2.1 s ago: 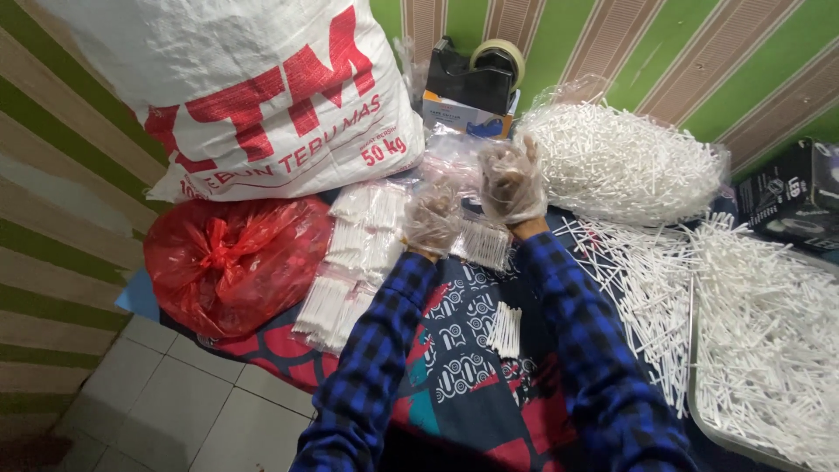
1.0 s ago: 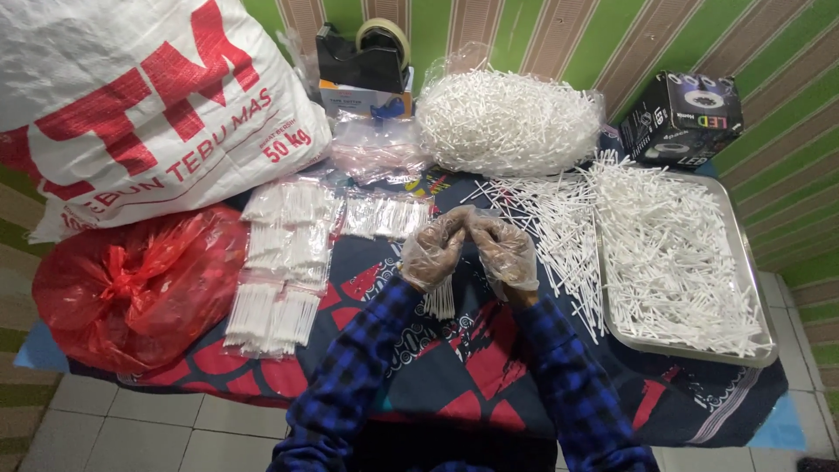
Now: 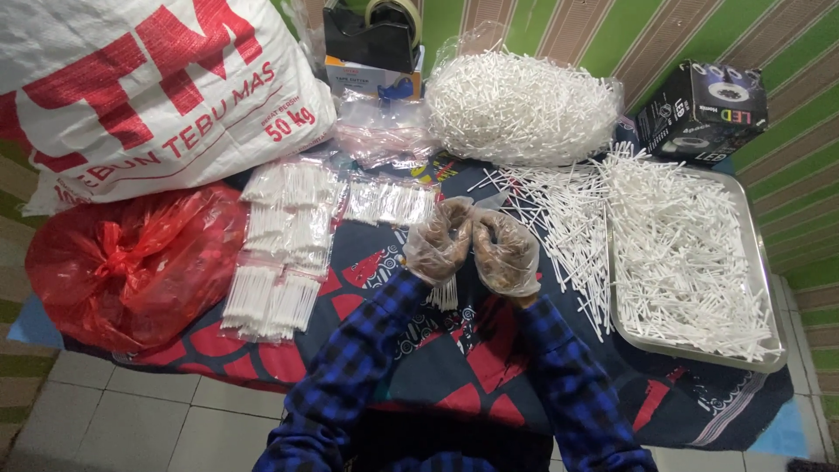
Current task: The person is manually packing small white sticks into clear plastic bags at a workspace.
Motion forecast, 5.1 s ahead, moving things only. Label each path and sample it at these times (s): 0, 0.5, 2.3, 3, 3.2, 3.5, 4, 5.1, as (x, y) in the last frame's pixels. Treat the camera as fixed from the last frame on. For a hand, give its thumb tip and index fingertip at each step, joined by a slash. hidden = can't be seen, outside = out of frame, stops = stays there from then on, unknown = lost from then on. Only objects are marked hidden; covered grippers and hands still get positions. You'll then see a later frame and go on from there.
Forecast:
small clear plastic bag: (477, 210) (470, 205) (475, 208) (461, 221) (461, 225) (468, 232) (459, 243) (434, 236)
left hand: (475, 216)/(471, 202) (458, 214)/(460, 193) (457, 206)/(452, 214) (453, 201)/(436, 211) (457, 214)/(446, 219) (462, 228)/(462, 222) (448, 237)/(447, 234) (419, 233)/(417, 229)
right hand: (474, 221)/(480, 214) (475, 224)/(478, 215) (503, 251)/(492, 244) (485, 224)/(468, 218) (471, 226)/(462, 227) (483, 235)/(479, 233) (469, 242)/(474, 248) (455, 273)/(471, 274)

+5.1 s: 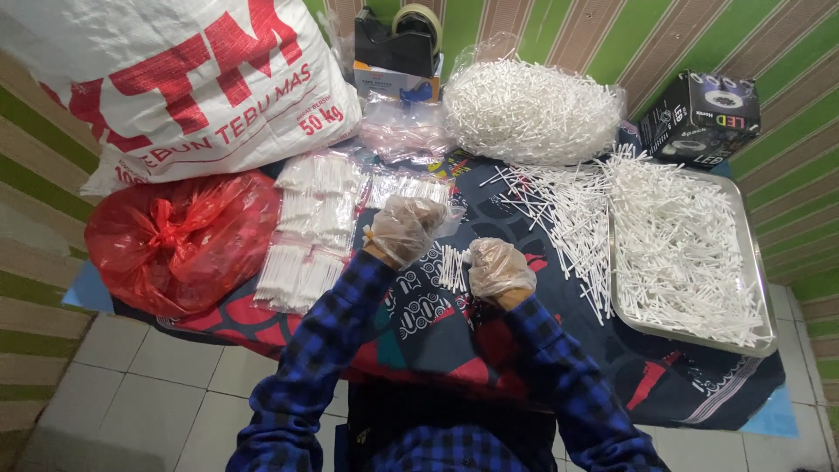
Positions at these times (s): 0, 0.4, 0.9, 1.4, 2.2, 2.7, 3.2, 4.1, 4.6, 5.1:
small clear plastic bag: (448, 219) (448, 221) (451, 223) (454, 227) (467, 235) (475, 231) (477, 232) (477, 233) (476, 232) (461, 226)
small bunch of white sticks: (467, 258) (472, 256) (495, 246) (501, 242) (492, 225) (481, 225) hidden hidden hidden hidden
left hand: (434, 216)/(432, 212) (438, 223)/(432, 215) (439, 224)/(428, 221) (441, 222)/(434, 226) (461, 237)/(449, 238) (469, 228)/(472, 218) (483, 240)/(460, 237) (478, 235)/(467, 235) (481, 227)/(454, 229) (434, 194)/(423, 198)
right hand: (466, 257)/(481, 259) (481, 259)/(482, 265) (483, 237)/(487, 237) (496, 248)/(499, 228) (487, 229)/(501, 216) (487, 230)/(495, 215) (497, 222)/(499, 207) (494, 221)/(496, 217) (486, 232)/(491, 223) (477, 268)/(476, 263)

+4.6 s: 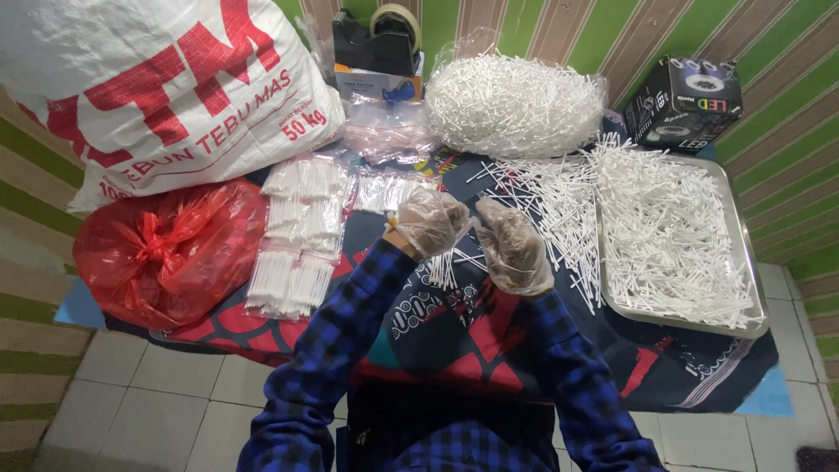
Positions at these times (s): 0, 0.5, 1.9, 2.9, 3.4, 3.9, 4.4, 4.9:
small clear plastic bag: (461, 227) (448, 222) (456, 229) (455, 228) (454, 228) (446, 224) (439, 220) (438, 222)
small bunch of white sticks: hidden (461, 253) (467, 223) (459, 226) hidden hidden hidden hidden
left hand: (466, 221)/(440, 225) (419, 191)/(408, 195) (444, 224)/(445, 232) (459, 223)/(438, 227) (459, 224)/(440, 228) (453, 216)/(428, 223) (447, 215)/(419, 219) (444, 215)/(422, 218)
right hand: (470, 226)/(474, 217) (465, 262)/(465, 258) (485, 225)/(487, 219) (469, 223)/(470, 206) (467, 222)/(467, 217) (465, 235)/(476, 224) (444, 264)/(457, 265) (458, 253)/(469, 262)

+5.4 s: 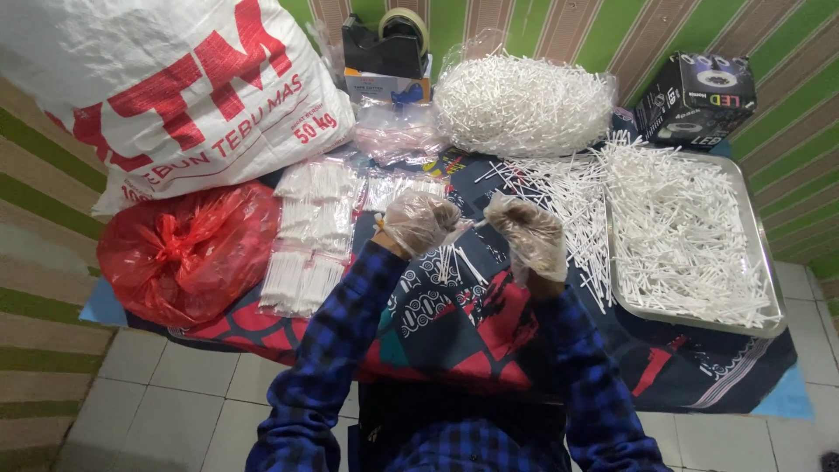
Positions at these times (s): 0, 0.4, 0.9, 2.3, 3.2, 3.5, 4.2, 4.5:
small bunch of white sticks: hidden hidden hidden (460, 254) (472, 240) (474, 234) (483, 226) (474, 217)
left hand: (467, 225)/(445, 229) (464, 232)/(452, 235) (466, 229)/(447, 232) (450, 215)/(430, 215) (450, 225)/(435, 223) (449, 220)/(431, 222) (459, 221)/(440, 224) (467, 227)/(450, 230)
right hand: (492, 229)/(486, 206) (470, 220)/(473, 207) (470, 221)/(475, 205) (465, 255)/(471, 259) (479, 246)/(467, 241) (486, 240)/(479, 240) (486, 222)/(481, 210) (477, 209)/(485, 198)

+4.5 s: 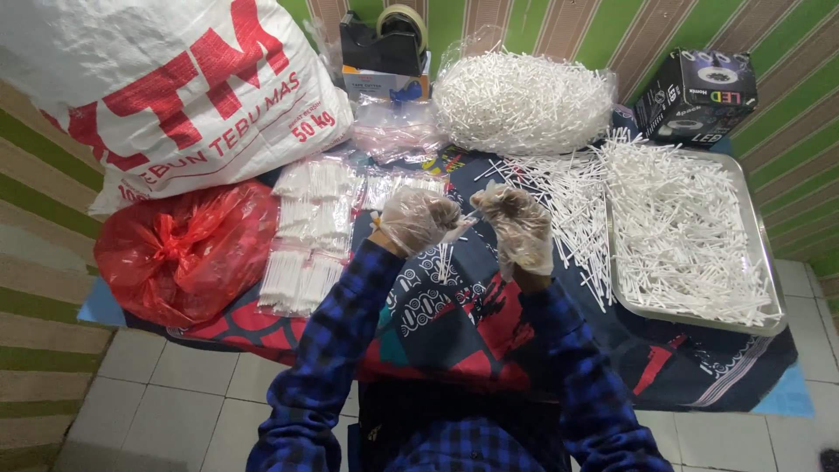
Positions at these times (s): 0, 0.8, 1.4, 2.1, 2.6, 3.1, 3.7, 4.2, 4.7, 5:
small clear plastic bag: (456, 227) (457, 226) (460, 224) (456, 225) (458, 222) (456, 217) (441, 211) stops
small bunch of white sticks: (444, 260) (444, 260) (444, 260) (444, 260) (444, 260) (444, 260) hidden hidden (467, 242) hidden
left hand: (466, 225)/(449, 227) (462, 229)/(445, 225) (466, 223)/(446, 223) (476, 215)/(452, 213) (461, 220)/(447, 214) (451, 207)/(448, 206) (446, 208)/(419, 214) (439, 205)/(419, 211) (440, 208)/(421, 207) (445, 201)/(423, 205)
right hand: (476, 206)/(484, 195) (470, 215)/(470, 207) (493, 196)/(485, 191) (469, 208)/(471, 190) (456, 218)/(464, 193) (455, 222)/(460, 201) (438, 255)/(451, 265) (447, 258)/(456, 266) (470, 244)/(475, 249) (451, 259)/(462, 268)

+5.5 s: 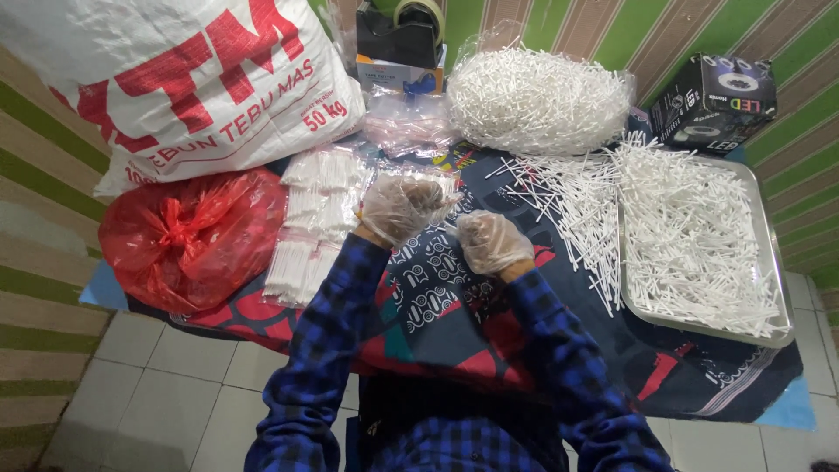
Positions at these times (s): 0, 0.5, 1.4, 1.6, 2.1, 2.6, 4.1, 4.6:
small clear plastic bag: (446, 203) (440, 200) (454, 206) (468, 213) (485, 214) (484, 216) (493, 212) (499, 210)
left hand: (443, 201)/(424, 199) (434, 207)/(421, 202) (448, 204)/(438, 206) (467, 210)/(460, 211) (488, 223)/(486, 216) (499, 218)/(495, 205) (469, 190)/(470, 178) (470, 194)/(479, 183)
right hand: (458, 236)/(469, 242) (434, 219)/(442, 229) (492, 211)/(487, 202) (491, 200)/(494, 195) (502, 207)/(511, 200) (495, 204)/(496, 201) (497, 211)/(507, 188) (507, 209)/(508, 206)

